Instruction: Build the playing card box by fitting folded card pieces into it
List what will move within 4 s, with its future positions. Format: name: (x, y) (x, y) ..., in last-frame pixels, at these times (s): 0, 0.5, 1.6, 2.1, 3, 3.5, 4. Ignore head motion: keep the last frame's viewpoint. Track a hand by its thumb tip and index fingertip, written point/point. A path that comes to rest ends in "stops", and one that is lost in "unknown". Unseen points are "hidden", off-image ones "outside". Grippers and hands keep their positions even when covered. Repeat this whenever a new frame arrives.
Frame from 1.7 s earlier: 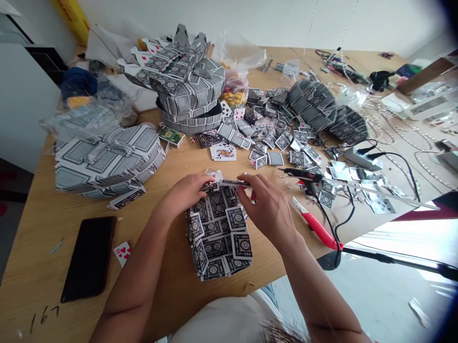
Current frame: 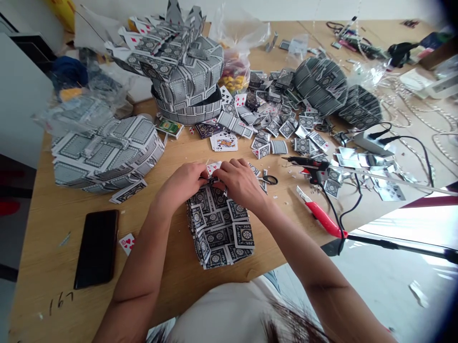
left hand: (203, 181)/(207, 180) (205, 181)/(208, 181) (207, 184)/(206, 185) (207, 181)/(210, 176) (210, 186)/(211, 173) (203, 181)/(202, 179) (196, 180)/(197, 183)
right hand: (214, 182)/(216, 179) (216, 175)/(215, 178) (220, 175)/(219, 183) (221, 176)/(218, 177) (216, 179)/(212, 173) (217, 180)/(213, 176) (220, 176)/(212, 174)

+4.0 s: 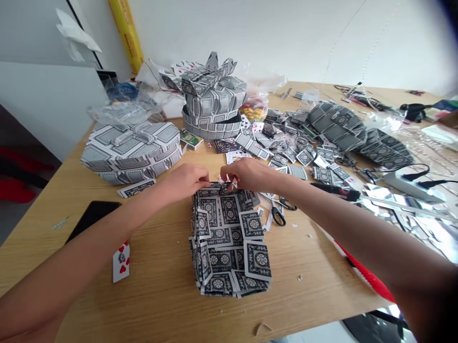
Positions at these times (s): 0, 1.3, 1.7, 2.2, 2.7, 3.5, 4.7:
folded playing card strip: (222, 185) (223, 185) (225, 187) (224, 187) (226, 186) (235, 184) (235, 184)
left hand: (208, 184)/(208, 187) (215, 189)/(217, 180) (212, 187)/(216, 184) (217, 186)/(217, 185) (218, 189)/(218, 184) (225, 187)/(228, 186) (224, 186)/(225, 186)
right hand: (233, 185)/(225, 182) (238, 181)/(226, 185) (233, 178)/(232, 185) (232, 181)/(231, 181) (230, 186)/(228, 181) (242, 182)/(239, 185) (249, 186)/(258, 194)

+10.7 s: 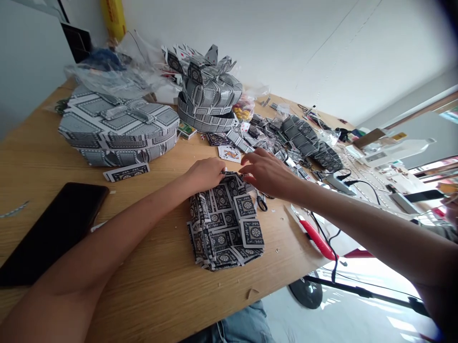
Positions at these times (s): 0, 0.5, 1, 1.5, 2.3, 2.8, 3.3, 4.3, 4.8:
left hand: (223, 174)/(222, 174) (223, 174)/(222, 174) (224, 174)/(221, 175) (225, 176)/(236, 172) stops
right hand: (243, 177)/(241, 178) (243, 180)/(242, 180) (244, 184)/(245, 189) (241, 183)/(240, 185) (247, 177)/(244, 187) (242, 176)/(246, 183) (240, 177)/(242, 180) (244, 176)/(240, 180) (246, 172)/(243, 177)

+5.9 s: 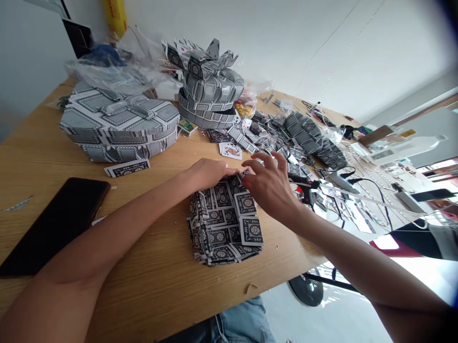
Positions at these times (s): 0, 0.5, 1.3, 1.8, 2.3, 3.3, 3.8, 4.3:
folded playing card strip: (240, 174) (240, 175) (246, 173) (249, 174) (250, 175) (250, 176) (251, 177) (247, 179)
left hand: (225, 173)/(240, 172) (227, 175)/(239, 173) (242, 174)/(243, 168) (244, 173)/(237, 176) (246, 177)/(241, 184) (246, 174)/(243, 183) (248, 175)/(243, 183) (248, 179)/(240, 185)
right hand: (250, 177)/(243, 186) (246, 178)/(243, 185) (250, 191)/(244, 182) (254, 191)/(245, 180) (262, 186)/(252, 185) (261, 185)/(246, 180) (259, 183)/(246, 178) unknown

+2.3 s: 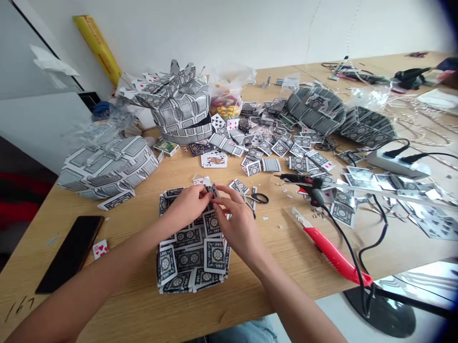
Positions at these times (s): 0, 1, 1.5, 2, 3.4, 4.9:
left hand: (213, 193)/(209, 202) (212, 190)/(208, 200) (213, 191)/(209, 201) (212, 196)/(206, 203) (204, 194)/(207, 188) (202, 190)/(207, 189)
right hand: (219, 205)/(208, 205) (223, 201)/(209, 197) (220, 201)/(208, 196) unknown

